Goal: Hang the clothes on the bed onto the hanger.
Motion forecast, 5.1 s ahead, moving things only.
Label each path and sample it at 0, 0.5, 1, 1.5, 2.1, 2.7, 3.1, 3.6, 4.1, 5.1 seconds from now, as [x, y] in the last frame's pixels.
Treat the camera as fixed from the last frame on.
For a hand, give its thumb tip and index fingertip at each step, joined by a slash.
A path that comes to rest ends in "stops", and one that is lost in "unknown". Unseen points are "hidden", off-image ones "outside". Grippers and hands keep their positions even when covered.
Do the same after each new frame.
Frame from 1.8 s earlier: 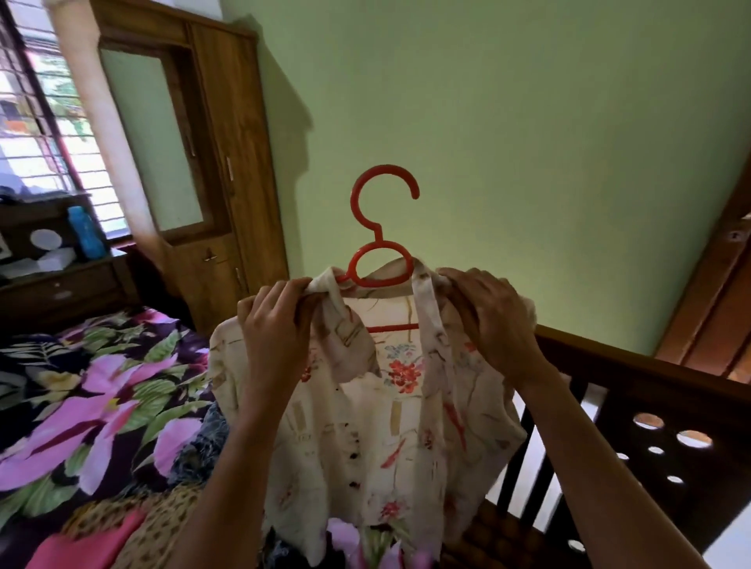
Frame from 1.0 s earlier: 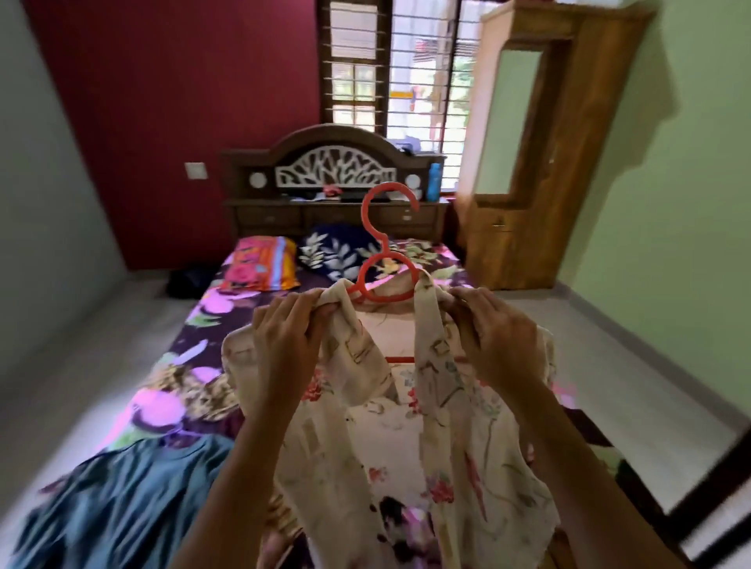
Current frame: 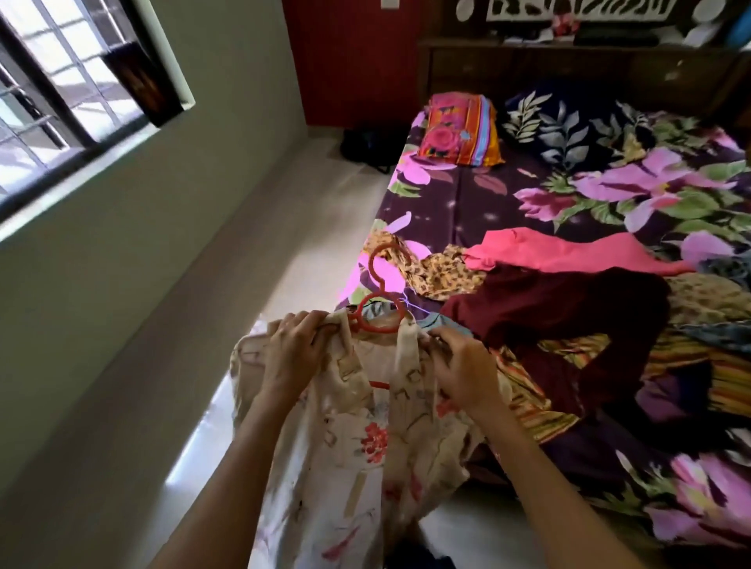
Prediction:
white floral shirt on red hanger: [358, 440] [394, 410] [399, 408] [416, 344] [416, 344] [416, 344] hidden hidden hidden hidden
left hand: [330, 326]/[326, 325] [372, 306]/[368, 306] [394, 308]/[391, 297] [482, 308]/[486, 299] outside outside outside outside outside unknown
right hand: [431, 343]/[429, 336] [428, 317]/[430, 319] [422, 316]/[430, 308] [503, 326]/[515, 312] outside outside outside outside outside unknown

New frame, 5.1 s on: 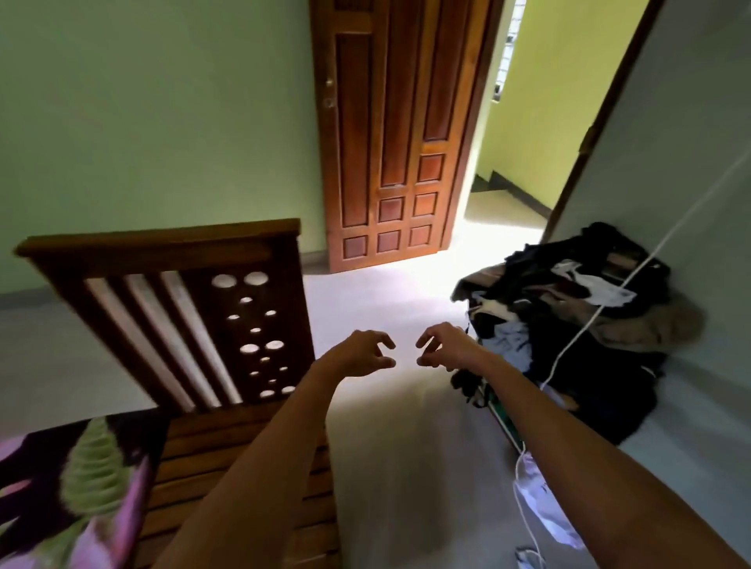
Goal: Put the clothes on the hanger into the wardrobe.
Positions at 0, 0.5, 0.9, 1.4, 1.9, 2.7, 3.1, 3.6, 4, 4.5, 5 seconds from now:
left hand: [396, 364]/[393, 350] [416, 265]/[411, 260] [377, 207]/[372, 205] [310, 165]/[304, 165] [197, 149]/[188, 150] outside outside outside outside outside outside
right hand: [416, 360]/[417, 348] [426, 263]/[427, 259] [389, 206]/[388, 203] [318, 166]/[313, 164] [206, 147]/[199, 147] outside outside outside outside outside outside

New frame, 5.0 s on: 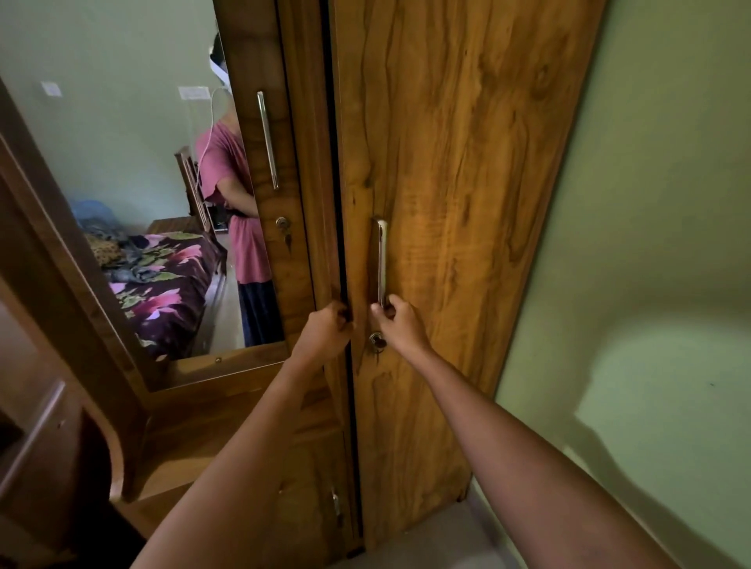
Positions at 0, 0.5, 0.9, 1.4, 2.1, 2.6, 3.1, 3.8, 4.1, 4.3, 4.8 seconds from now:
wooden wardrobe door: [448, 235] [492, 269] [608, 299] [684, 263] [736, 252] hidden hidden hidden hidden hidden hidden
left hand: [352, 323]/[350, 311] [432, 380]/[428, 366] [588, 438]/[587, 417] [710, 451]/[712, 421] outside unknown
right hand: [374, 302]/[386, 297] [455, 349]/[455, 342] [617, 400]/[602, 389] outside outside unknown

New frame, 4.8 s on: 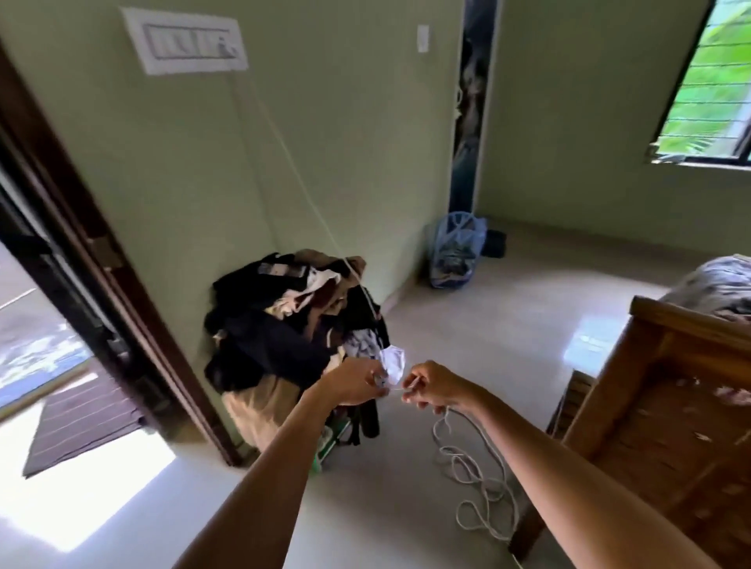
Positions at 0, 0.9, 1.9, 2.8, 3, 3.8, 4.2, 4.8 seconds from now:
white floral shirt on red hanger: [716, 287] [716, 287] [716, 287] [716, 287] [716, 287] [716, 287] [716, 287] [739, 300]
left hand: [384, 388]/[380, 380] [480, 247]/[482, 245] [517, 229]/[522, 228] [640, 212]/[646, 212] [680, 220]/[688, 222] outside outside outside
right hand: [401, 399]/[404, 390] [481, 260]/[483, 261] [516, 239]/[518, 241] [642, 222]/[651, 222] [691, 230]/[700, 232] outside outside outside

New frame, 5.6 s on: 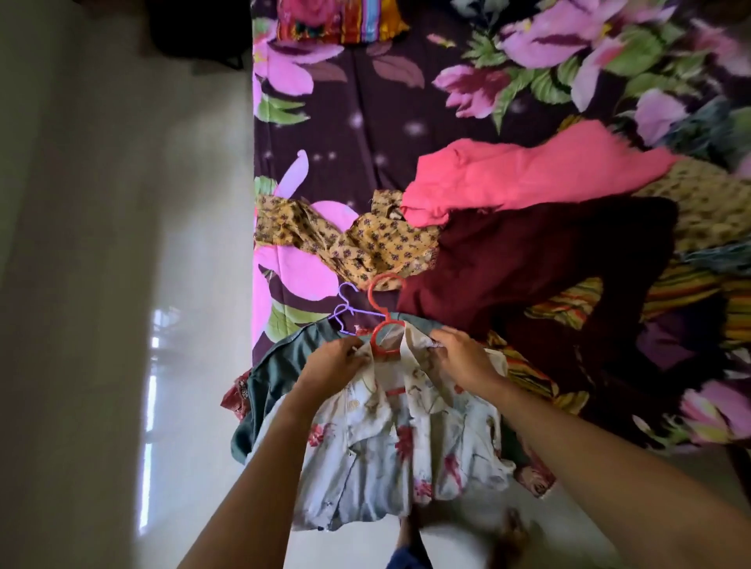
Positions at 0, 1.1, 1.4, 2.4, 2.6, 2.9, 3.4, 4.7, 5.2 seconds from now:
white floral shirt on red hanger: [393, 436] outside hidden outside outside hidden outside outside outside

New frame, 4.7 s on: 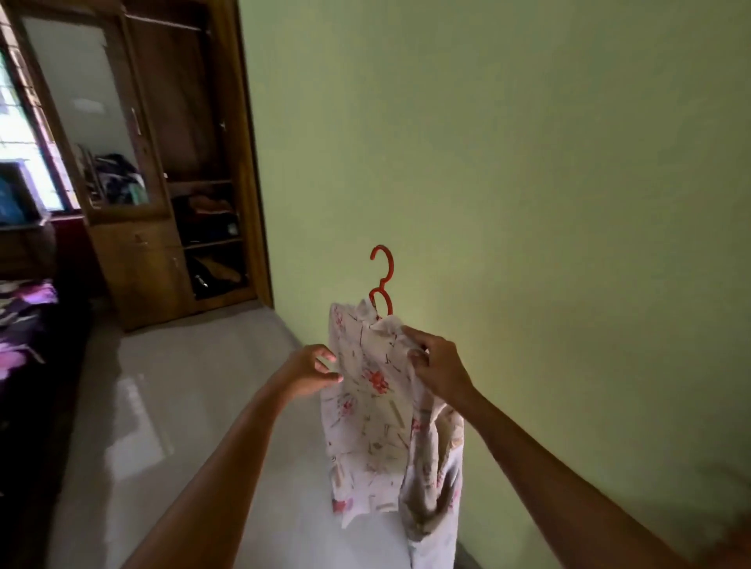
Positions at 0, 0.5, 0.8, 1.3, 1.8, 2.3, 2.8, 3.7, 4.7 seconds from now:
white floral shirt on red hanger: [391, 422] [314, 295] [284, 241] [227, 195] [210, 166] [209, 129] [205, 107] [212, 90] [200, 108]
left hand: [343, 380]/[335, 361] [290, 258]/[284, 252] [257, 206]/[251, 202] [207, 169]/[203, 165] [195, 144]/[192, 140] [190, 115]/[188, 111] [189, 89]/[188, 85] [193, 80]/[190, 75] [207, 120]/[206, 116]
right hand: [411, 347]/[404, 321] [325, 246]/[319, 233] [286, 198]/[279, 189] [232, 156]/[228, 149] [214, 131]/[212, 125] [211, 93]/[208, 86] [202, 64]/[200, 60] [202, 47]/[201, 43] [207, 119]/[209, 113]

